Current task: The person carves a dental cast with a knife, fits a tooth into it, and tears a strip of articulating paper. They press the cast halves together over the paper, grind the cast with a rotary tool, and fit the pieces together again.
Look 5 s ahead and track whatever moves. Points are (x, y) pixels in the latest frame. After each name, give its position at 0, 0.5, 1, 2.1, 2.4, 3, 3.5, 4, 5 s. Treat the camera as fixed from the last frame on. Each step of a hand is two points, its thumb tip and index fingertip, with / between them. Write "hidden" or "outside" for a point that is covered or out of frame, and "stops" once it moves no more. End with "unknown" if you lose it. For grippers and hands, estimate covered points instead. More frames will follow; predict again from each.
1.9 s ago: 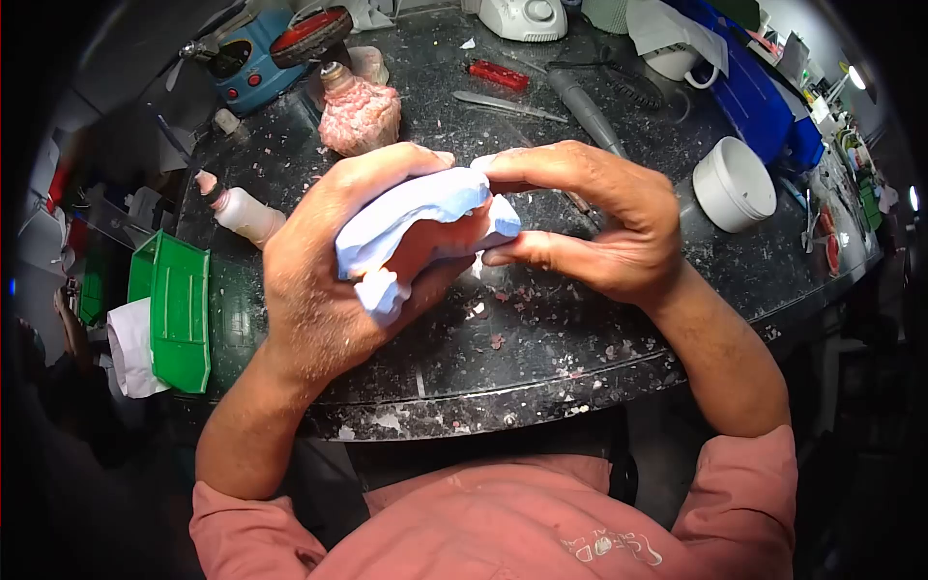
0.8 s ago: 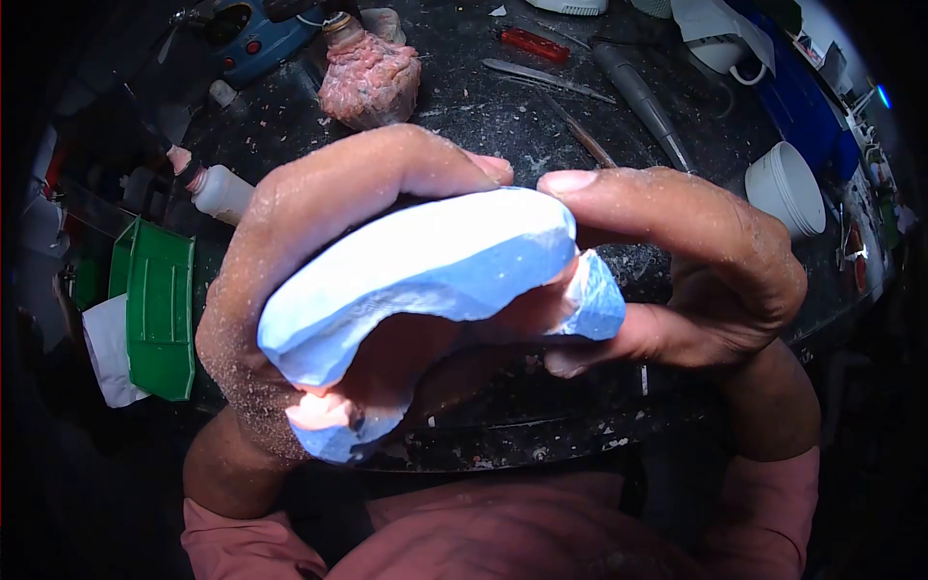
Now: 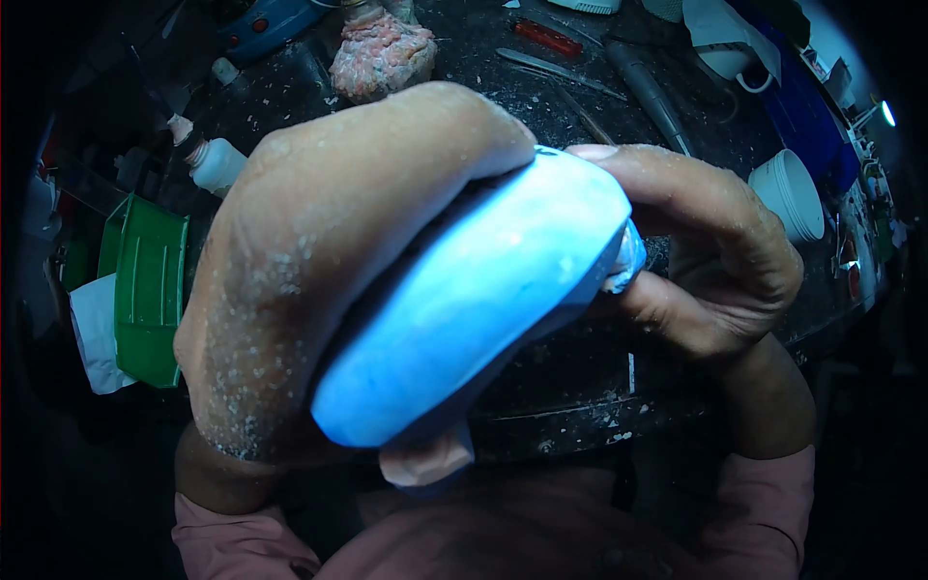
blue dental cast with handwriting: (476, 297) (416, 191) (423, 173) (420, 153) stops
pink horseshoe dental cast with blue base: (432, 452) (452, 286) (480, 326) (436, 280) (415, 265) (434, 272) (436, 276) (433, 276) (441, 296)
grey rotary tool: (647, 93) (647, 93) (647, 93) (677, 76) (764, 369) (647, 355) (638, 361) (639, 365) (672, 382)
left hand: (497, 281)/(452, 99) (544, 437)/(343, 43) (448, 185)/(413, 129) (502, 299)/(520, 172) (477, 268)/(414, 169) (482, 287)/(406, 185) (474, 295)/(410, 195) (481, 293)/(412, 195) (497, 347)/(452, 232)
right hand: (600, 325)/(613, 177) (593, 302)/(625, 166) (592, 348)/(630, 282) (691, 77)/(681, 116) (706, 428)/(760, 289) (582, 402)/(673, 317) (573, 405)/(651, 315) (581, 412)/(663, 330) (580, 424)/(681, 355)

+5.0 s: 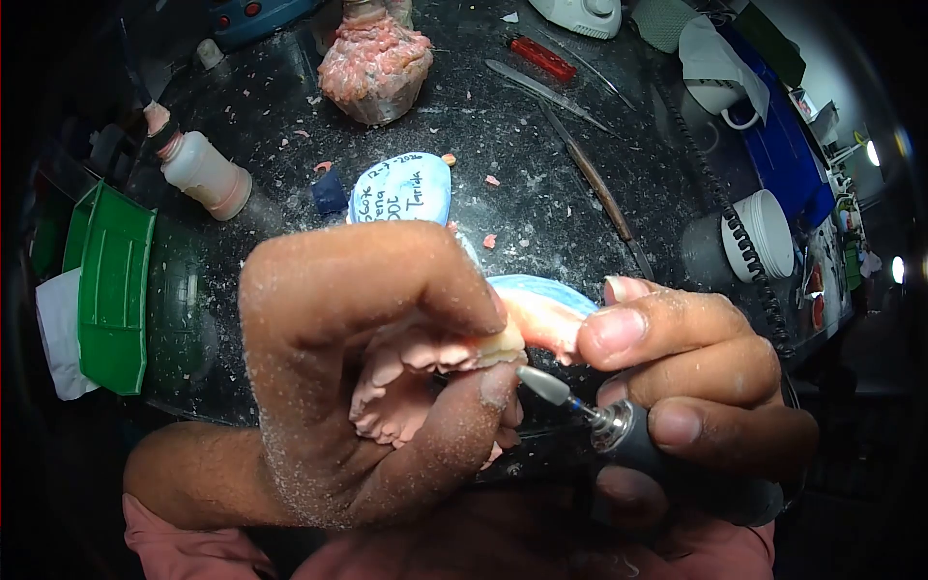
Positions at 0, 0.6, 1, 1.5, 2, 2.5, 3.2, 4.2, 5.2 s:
pink horseshoe dental cast with blue base: (442, 351) (441, 351) (442, 353) (445, 352) (445, 353) (446, 352) (384, 274) (405, 261) (446, 283)
grey rotary tool: (679, 464) (676, 463) (663, 461) (673, 459) (678, 460) (665, 460) (689, 128) (722, 172) (722, 172)
left hand: (492, 398)/(462, 290) (482, 385)/(460, 282) (483, 390)/(461, 285) (495, 391)/(472, 293) (499, 388)/(472, 279) (497, 404)/(478, 287) (363, 176)/(409, 203) (370, 161)/(447, 194) (395, 206)/(486, 225)
right hand: (576, 475)/(674, 422) (580, 477)/(675, 416) (569, 475)/(665, 414) (578, 468)/(677, 410) (588, 468)/(683, 407) (577, 490)/(667, 421) (675, 145)/(685, 178) (479, 236)/(480, 201) (516, 231)/(516, 188)

